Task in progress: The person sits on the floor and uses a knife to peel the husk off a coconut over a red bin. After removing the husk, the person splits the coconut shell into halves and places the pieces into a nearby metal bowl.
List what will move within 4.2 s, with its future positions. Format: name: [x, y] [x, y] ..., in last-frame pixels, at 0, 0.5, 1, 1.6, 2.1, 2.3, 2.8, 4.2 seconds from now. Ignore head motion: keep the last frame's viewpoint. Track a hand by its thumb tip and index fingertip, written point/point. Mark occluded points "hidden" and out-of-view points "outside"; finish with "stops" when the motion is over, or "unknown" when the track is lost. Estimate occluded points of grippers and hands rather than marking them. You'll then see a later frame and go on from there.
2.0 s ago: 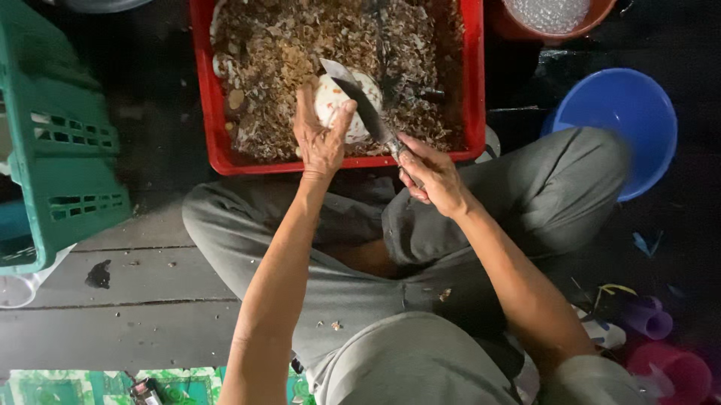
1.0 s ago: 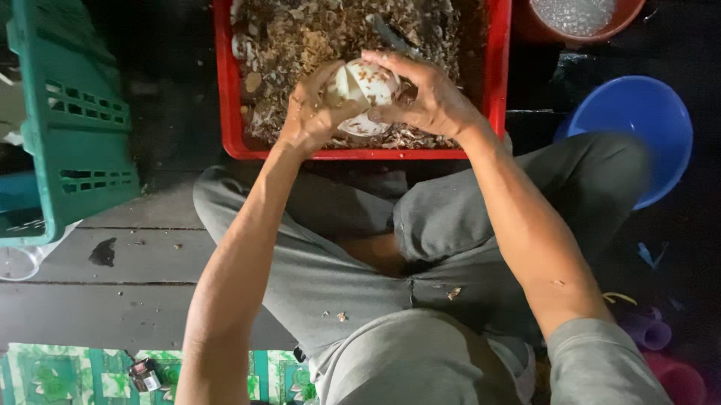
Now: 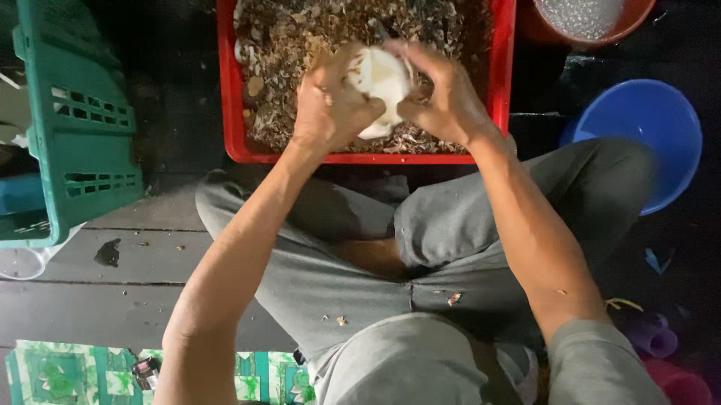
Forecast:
peeled white coconut: [375, 79] [371, 95] [360, 88] [322, 69] [357, 75] [356, 86] [316, 119] [334, 78]
white coconut flesh piece: hidden [418, 72] [418, 74] [455, 39] hidden hidden hidden hidden
left hand: [375, 95]/[360, 42] [363, 94]/[347, 48] [340, 102]/[327, 62] [301, 93]/[288, 60] [325, 96]/[323, 70] [342, 93]/[342, 69] [329, 116]/[339, 96] [322, 73]/[303, 40]
right hand: [396, 108]/[386, 46] [406, 65]/[402, 48] [431, 52]/[428, 30] [484, 18]/[482, 14] [472, 23]/[465, 12] [353, 87]/[351, 57] [383, 107]/[378, 100] outside

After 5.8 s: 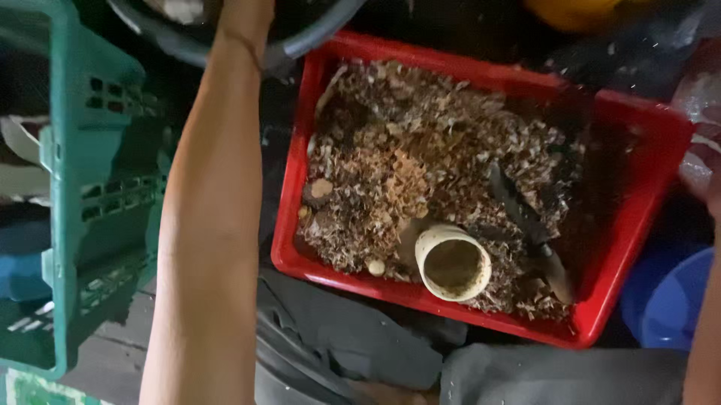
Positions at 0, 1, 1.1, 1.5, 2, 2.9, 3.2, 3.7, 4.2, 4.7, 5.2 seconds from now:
large knife: [531, 227] [531, 227] [531, 227] [531, 227] [531, 227] [531, 227] [531, 227] [599, 310] [703, 285] outside outside
brown-skinned coconut: hidden hidden hidden [514, 297] [516, 273] outside [548, 307] [486, 284] [490, 292] [481, 304] [475, 291]
small dark peeler: [491, 233] [491, 233] [491, 233] [491, 233] [491, 233] [491, 233] [491, 233] [491, 233] [491, 233] [528, 256] [535, 266]
small coconut fragment: hidden hidden hidden [534, 295] [531, 268] hidden hidden hidden hidden hidden hidden
right hand: [712, 122]/[702, 112] [702, 229]/[677, 212] [622, 257]/[604, 233] [512, 290]/[504, 263] [517, 256]/[501, 247] [710, 238]/[716, 226] [715, 234]/outside [568, 273]/[591, 253] [622, 187]/[635, 174] [541, 266]/[558, 262] [551, 266]/[565, 250]

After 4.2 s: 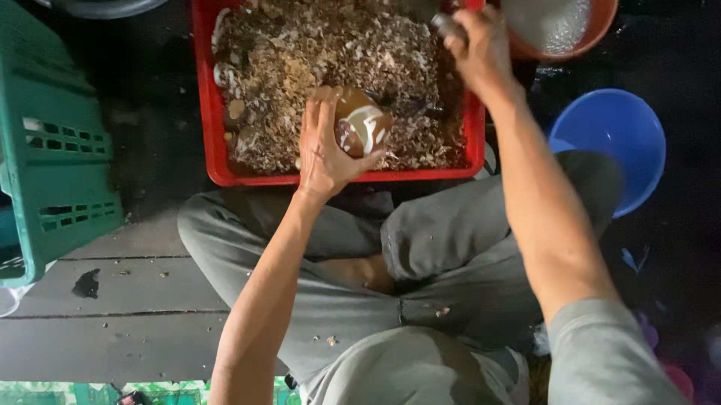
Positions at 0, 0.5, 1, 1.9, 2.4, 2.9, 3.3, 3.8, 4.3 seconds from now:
large knife: [447, 25] [491, 60] stops
small dark peeler: [408, 106] [398, 109] [404, 114] [374, 108] [381, 107] [347, 103] [345, 108] [334, 129] [337, 129]
left hand: [378, 153]/[339, 86] [367, 173]/[341, 93] [378, 156]/[320, 94] [389, 156]/[333, 76] [384, 147]/[344, 88] [383, 136]/[343, 85] [381, 136]/[342, 94] [384, 133]/[347, 90] [381, 127]/[347, 92]
right hand: [447, 39]/[451, 26] [418, 124]/[427, 114] [422, 119]/[424, 98] [401, 129]/[390, 104] [385, 114]/[382, 108] [359, 106]/[364, 106] [371, 102]/[372, 104] [358, 113]/[361, 110] [357, 125]/[355, 113]

